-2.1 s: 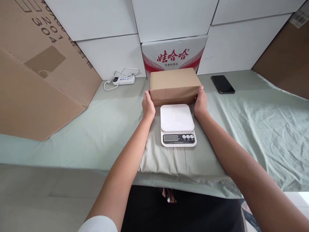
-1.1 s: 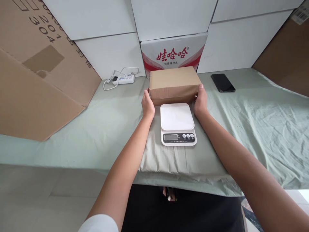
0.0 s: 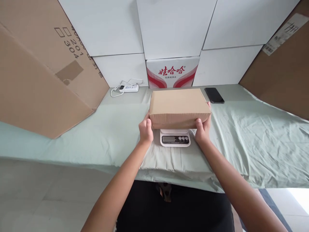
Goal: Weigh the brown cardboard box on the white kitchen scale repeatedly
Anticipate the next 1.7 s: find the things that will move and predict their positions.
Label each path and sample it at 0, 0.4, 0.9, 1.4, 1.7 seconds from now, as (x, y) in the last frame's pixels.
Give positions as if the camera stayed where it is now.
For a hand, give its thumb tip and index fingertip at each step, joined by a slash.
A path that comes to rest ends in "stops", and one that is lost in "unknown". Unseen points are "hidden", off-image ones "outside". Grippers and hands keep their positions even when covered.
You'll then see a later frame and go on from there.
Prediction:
left hand: (149, 116)/(156, 121) (149, 117)/(158, 116) (146, 117)/(151, 108) (144, 116)/(150, 109) (146, 115)/(153, 112)
right hand: (196, 118)/(205, 101) (199, 119)/(206, 103) (209, 118)/(212, 104) (219, 113)/(214, 105) (218, 112)/(211, 105)

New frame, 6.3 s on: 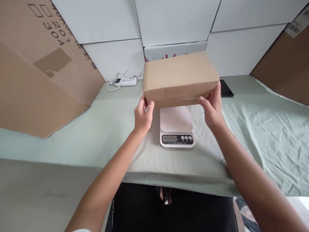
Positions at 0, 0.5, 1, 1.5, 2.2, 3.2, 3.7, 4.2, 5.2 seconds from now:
small brown cardboard box: (180, 79) (180, 103) (181, 103) (181, 104) (186, 81) (176, 89) (176, 89) (176, 89) (181, 106)
left hand: (152, 100)/(152, 96) (150, 120)/(148, 110) (152, 122)/(150, 111) (145, 119)/(144, 106) (139, 97)/(149, 90) (149, 92)/(155, 92) (150, 93)/(154, 92) (151, 93)/(156, 92) (146, 125)/(150, 114)
right hand: (198, 102)/(209, 74) (193, 127)/(208, 99) (198, 127)/(213, 102) (211, 120)/(224, 97) (214, 99)/(221, 74) (191, 94)/(197, 82) (193, 96)/(201, 82) (191, 98)/(197, 82) (203, 128)/(215, 103)

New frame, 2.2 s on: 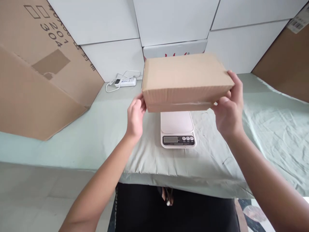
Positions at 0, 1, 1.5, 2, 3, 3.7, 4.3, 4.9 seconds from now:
small brown cardboard box: (186, 82) (176, 89) (176, 90) (176, 89) (182, 107) (183, 107) (187, 87) (178, 90)
left hand: (139, 99)/(149, 92) (149, 93)/(155, 94) (150, 94)/(154, 93) (151, 94)/(156, 94) (147, 127)/(151, 116) (145, 126)/(146, 112) (140, 103)/(150, 96) (149, 95)/(155, 94)
right hand: (215, 100)/(222, 74) (191, 95)/(197, 82) (194, 97)/(201, 83) (191, 98)/(198, 83) (204, 129)/(216, 103) (207, 127)/(223, 102) (220, 105)/(228, 78) (195, 96)/(200, 83)

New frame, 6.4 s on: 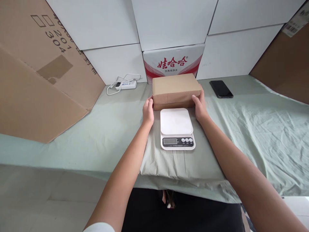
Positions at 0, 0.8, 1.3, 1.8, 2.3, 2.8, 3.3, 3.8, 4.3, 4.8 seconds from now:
right hand: (191, 96)/(193, 85) (192, 95)/(192, 89) stops

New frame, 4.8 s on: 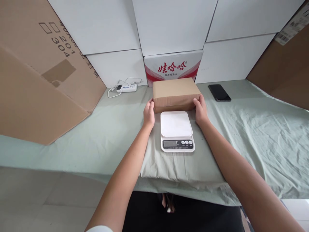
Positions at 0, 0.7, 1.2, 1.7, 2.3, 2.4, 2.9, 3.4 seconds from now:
small brown cardboard box: (176, 95) (176, 95) (176, 95) (176, 95) (176, 95) (176, 95) (185, 105) (184, 111)
left hand: (152, 100)/(155, 98) (152, 100)/(155, 98) (152, 100)/(155, 98) (152, 100)/(155, 98) (152, 99)/(155, 98) (152, 98)/(155, 96) (146, 123)/(152, 115) (147, 128)/(153, 117)
right hand: (192, 99)/(192, 94) (192, 99)/(192, 95) (193, 99)/(193, 96) (193, 100)/(193, 94) (190, 101)/(192, 91) (189, 102)/(194, 89) (203, 127)/(221, 100) (202, 128)/(215, 105)

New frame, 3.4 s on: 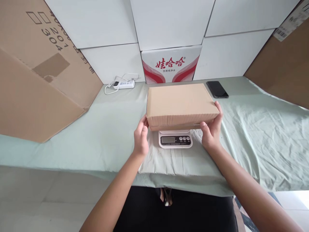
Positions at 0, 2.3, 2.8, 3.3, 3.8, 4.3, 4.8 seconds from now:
small brown cardboard box: (182, 108) (174, 92) (174, 92) (174, 92) (174, 92) (174, 92) (174, 89)
left hand: (145, 124)/(150, 114) (140, 95)/(147, 93) (143, 96)/(150, 94) (142, 94)/(149, 94) (129, 95)/(137, 92) (130, 96)/(137, 93) (147, 94)/(153, 93)
right hand: (199, 124)/(212, 102) (196, 96)/(203, 82) (195, 95)/(194, 86) (197, 94)/(199, 84) (206, 93)/(211, 84) (205, 93)/(207, 84) (196, 95)/(198, 81)

